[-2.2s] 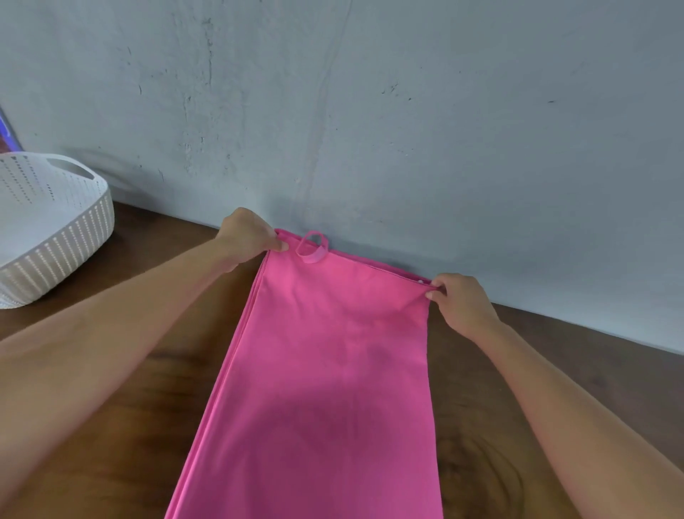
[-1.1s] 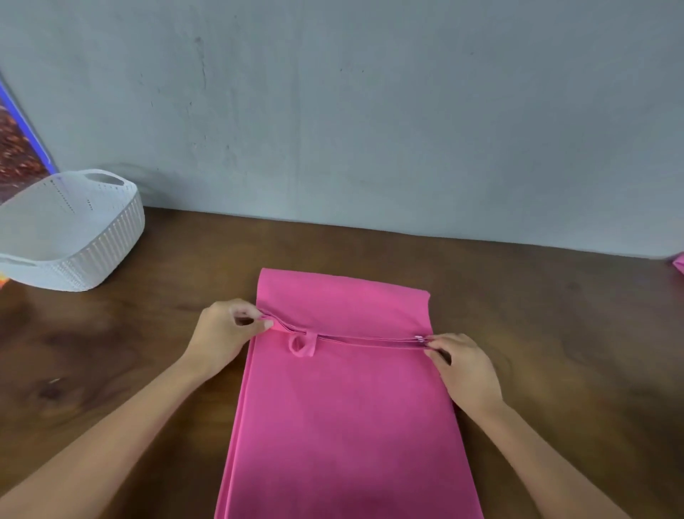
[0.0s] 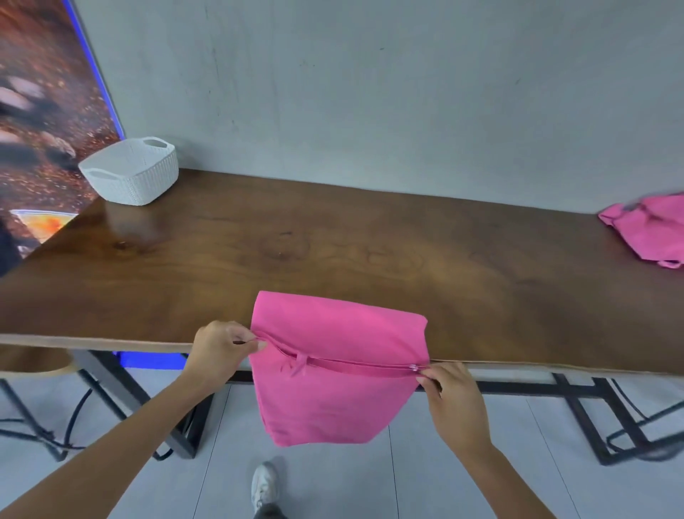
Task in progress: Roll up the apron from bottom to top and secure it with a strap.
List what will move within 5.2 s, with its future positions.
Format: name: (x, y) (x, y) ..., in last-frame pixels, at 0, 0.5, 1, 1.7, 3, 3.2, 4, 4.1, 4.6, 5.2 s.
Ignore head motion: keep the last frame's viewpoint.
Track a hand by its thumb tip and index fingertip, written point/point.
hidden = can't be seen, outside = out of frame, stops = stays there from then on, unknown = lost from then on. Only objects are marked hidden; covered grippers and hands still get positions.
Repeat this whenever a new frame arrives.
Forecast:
folded pink apron: (337, 375) (342, 411) (341, 428) (331, 398) (355, 371) (359, 369) (356, 309) (355, 306) (349, 293) (354, 305)
left hand: (265, 346)/(256, 353) (266, 361)/(251, 373) (267, 358)/(262, 362) (257, 348)/(256, 349) (280, 252)/(280, 251) (288, 240)/(285, 240) (309, 191)/(304, 197) (310, 189)/(304, 195) (311, 182)/(296, 189) (361, 225)/(350, 212)
right hand: (425, 383)/(419, 383) (454, 389)/(445, 390) (453, 368)/(451, 381) (425, 351)/(424, 359) (400, 261)/(406, 266) (399, 247)/(406, 254) (398, 199)/(405, 207) (398, 197)/(406, 206) (402, 189)/(416, 202) (404, 198)/(417, 206)

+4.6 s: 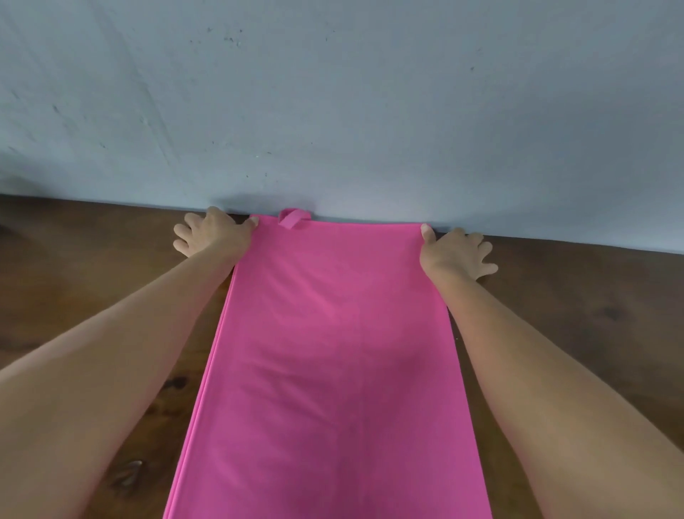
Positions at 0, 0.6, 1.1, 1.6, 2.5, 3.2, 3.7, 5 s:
folded pink apron: (335, 380) (338, 419) (338, 419) (338, 419) (334, 443) (333, 476) (330, 511) (288, 482)
left hand: (255, 216)/(230, 229) (334, 367)/(319, 310) (333, 379)/(321, 322) (331, 382)/(321, 326) (459, 399)/(478, 390) (457, 390)/(445, 404) (421, 385)/(417, 397) (170, 428)/(180, 400)
right hand: (431, 225)/(455, 244) (434, 255)/(458, 264) (452, 372)/(470, 391) outside outside outside outside outside

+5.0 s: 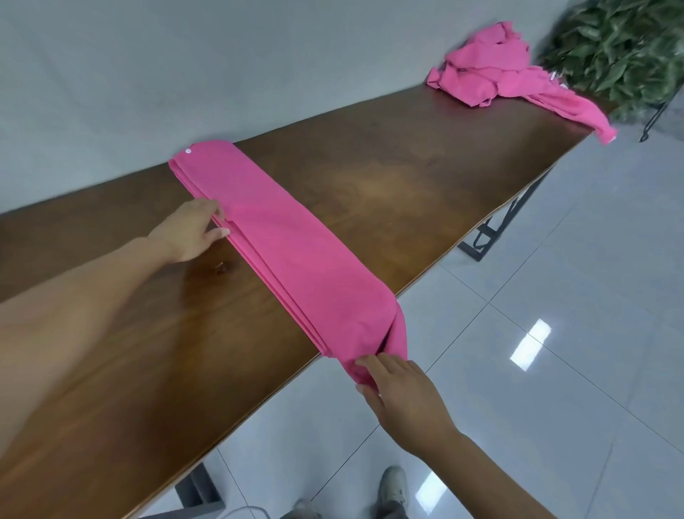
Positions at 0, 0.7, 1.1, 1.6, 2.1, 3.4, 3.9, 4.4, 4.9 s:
folded pink apron: (294, 257) (299, 263) (300, 265) (299, 266) (292, 274) (292, 274) (292, 274) (269, 255) (268, 258)
left hand: (225, 232)/(219, 223) (344, 289)/(324, 267) (343, 290)/(325, 265) (342, 290)/(326, 266) (349, 292)/(329, 266) (246, 242)/(238, 241) (205, 190)/(186, 199) (199, 169)/(197, 179) (236, 191)/(231, 189)
right hand: (359, 390)/(359, 373) (399, 318)/(399, 308) (397, 319)/(393, 311) (415, 384)/(421, 390) (424, 372)/(423, 365) (336, 246)/(325, 232) (301, 215)/(292, 203) (272, 182)/(265, 174) (246, 160)/(220, 162)

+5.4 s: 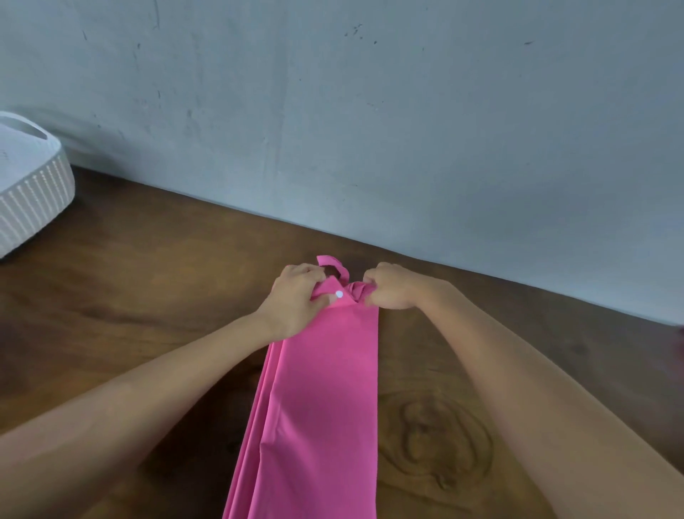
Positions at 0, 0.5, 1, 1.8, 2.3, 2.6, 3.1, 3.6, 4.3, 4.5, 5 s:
folded pink apron: (317, 423) (318, 418) (316, 438) outside outside outside outside outside outside outside outside
left hand: (336, 294)/(315, 297) (313, 283)/(288, 289) (311, 298)/(297, 302) (289, 384)/(282, 384) (279, 510)/(277, 501) outside outside outside outside outside outside
right hand: (364, 298)/(371, 297) (358, 301)/(359, 294) (376, 331)/(374, 316) (382, 403)/(382, 398) outside outside outside outside outside outside outside

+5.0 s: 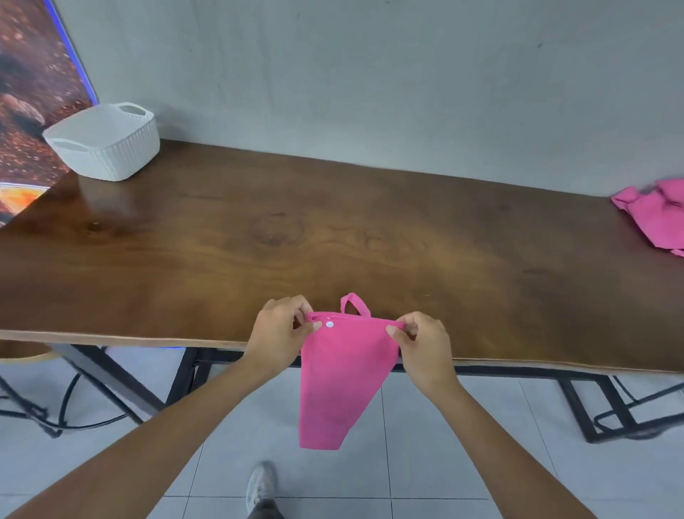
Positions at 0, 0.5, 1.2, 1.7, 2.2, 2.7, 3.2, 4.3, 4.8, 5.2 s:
folded pink apron: (340, 378) (352, 355) (367, 318) (371, 274) (367, 249) (367, 246) (373, 261) (377, 269) (380, 261) (382, 260)
left hand: (321, 324)/(310, 325) (326, 289)/(314, 289) (340, 220)/(329, 222) (348, 185)/(338, 188) (350, 165)/(342, 169) (350, 162)/(341, 168) (362, 174)/(344, 166) (399, 228)/(406, 216) (383, 214)/(379, 202) (362, 212)/(346, 201)
right hand: (391, 325)/(394, 332) (383, 296)/(388, 298) (388, 227)/(394, 233) (391, 191)/(398, 197) (389, 171)/(395, 178) (395, 175)/(400, 184) (403, 215)/(407, 224) (437, 326)/(436, 356) (488, 316)/(498, 328) (514, 277)/(522, 288)

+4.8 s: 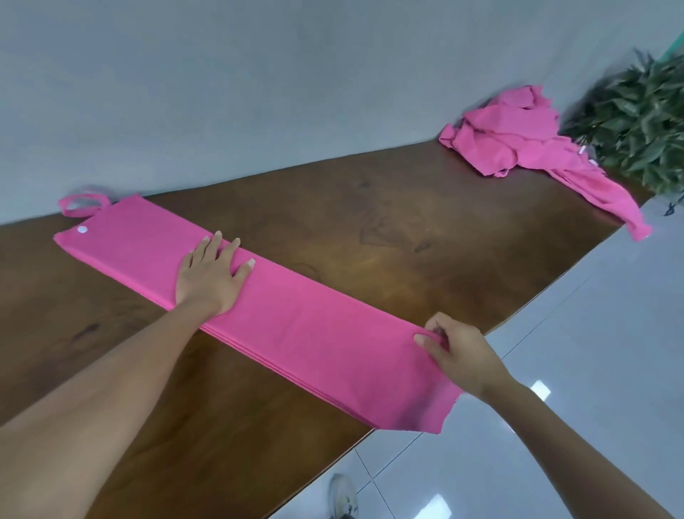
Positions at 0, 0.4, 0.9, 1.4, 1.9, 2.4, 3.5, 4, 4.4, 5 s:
left hand: (249, 257)/(234, 237) (219, 266)/(188, 255) (215, 285)/(175, 279) (291, 294)/(281, 265) (225, 310)/(217, 275) (60, 330)/(36, 295) (290, 293)/(271, 266) (296, 295)/(273, 267) (291, 297)/(269, 278) (331, 370)/(288, 362)
right hand: (419, 334)/(433, 344) (414, 267)/(424, 273) (397, 246)/(405, 251) (330, 259)/(323, 251) (274, 294)/(279, 265) (269, 297)/(278, 266) (313, 292)/(315, 261) (404, 281)/(401, 247) (434, 275)/(422, 244) (432, 276)/(422, 246)

